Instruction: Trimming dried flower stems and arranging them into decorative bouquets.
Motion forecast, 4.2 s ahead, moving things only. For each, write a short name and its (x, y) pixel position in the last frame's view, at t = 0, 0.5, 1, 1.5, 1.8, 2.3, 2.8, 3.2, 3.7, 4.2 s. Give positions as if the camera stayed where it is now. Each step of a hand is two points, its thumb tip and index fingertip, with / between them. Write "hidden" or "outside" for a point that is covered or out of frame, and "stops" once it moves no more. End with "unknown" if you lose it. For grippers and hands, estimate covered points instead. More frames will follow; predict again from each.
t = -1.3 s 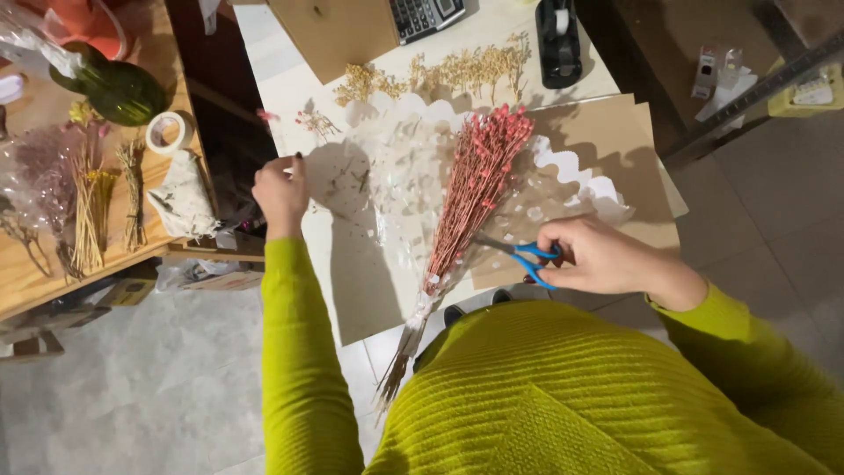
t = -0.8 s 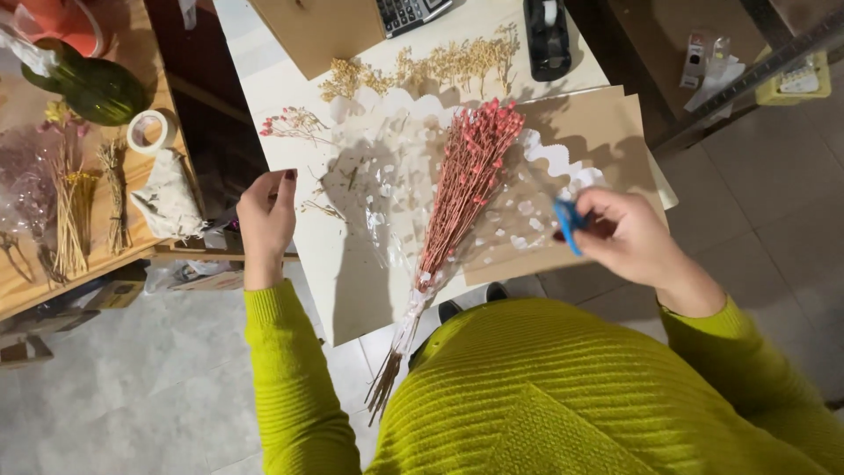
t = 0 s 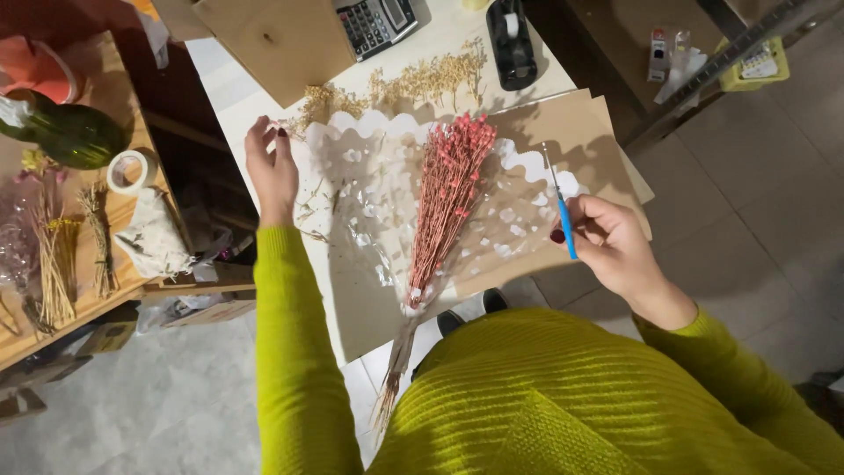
blue-handled scissors: (562, 208) (487, 199) (482, 208) (470, 211) (453, 209) (499, 192) (486, 201) (484, 204) (488, 201) (471, 210)
bunch of pink dried flowers: (442, 211) (433, 195) (436, 202) (436, 198) (436, 196) (431, 196) (433, 199) stops
left hand: (281, 133)/(265, 119) (427, 224)/(422, 218) (405, 236)/(409, 232) (413, 236)/(416, 230) (411, 239)/(415, 232) (414, 234)/(402, 234) (414, 244)/(412, 230) (405, 238)/(406, 229) (402, 244)/(391, 239) (417, 252)/(399, 232)
right hand: (561, 236)/(557, 225) (485, 217)/(458, 207) (479, 227)/(467, 199) (466, 235)/(442, 216) (457, 245)/(430, 215) (488, 223)/(469, 207) (478, 224)/(462, 194) (481, 227)/(465, 206) (479, 226)/(462, 221) (467, 241)/(460, 239)

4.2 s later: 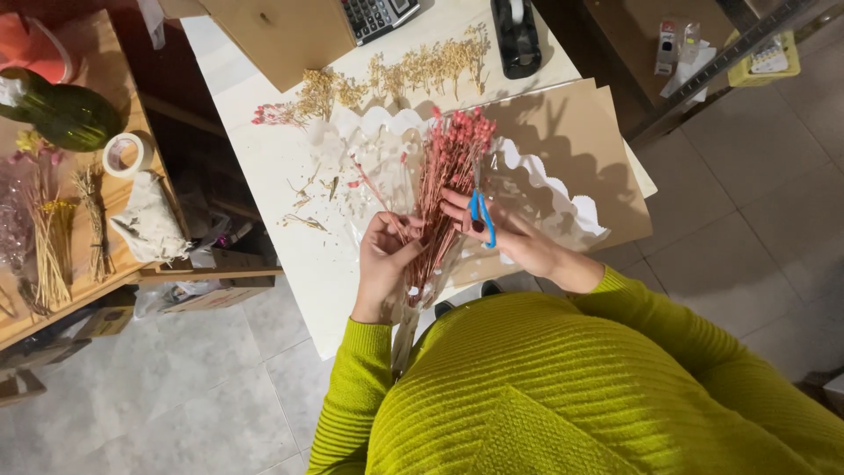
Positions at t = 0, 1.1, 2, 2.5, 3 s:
blue-handled scissors: (477, 202) (460, 218) (463, 232) (475, 239) (467, 230)
left hand: (421, 244)/(404, 223) (411, 234)/(397, 222) (410, 238)/(399, 231) (410, 257)/(437, 219) (414, 261)/(443, 229)
right hand: (473, 233)/(466, 231) (461, 251)/(431, 215) (464, 259)/(438, 225) (497, 259)/(516, 238) (492, 247)/(506, 219)

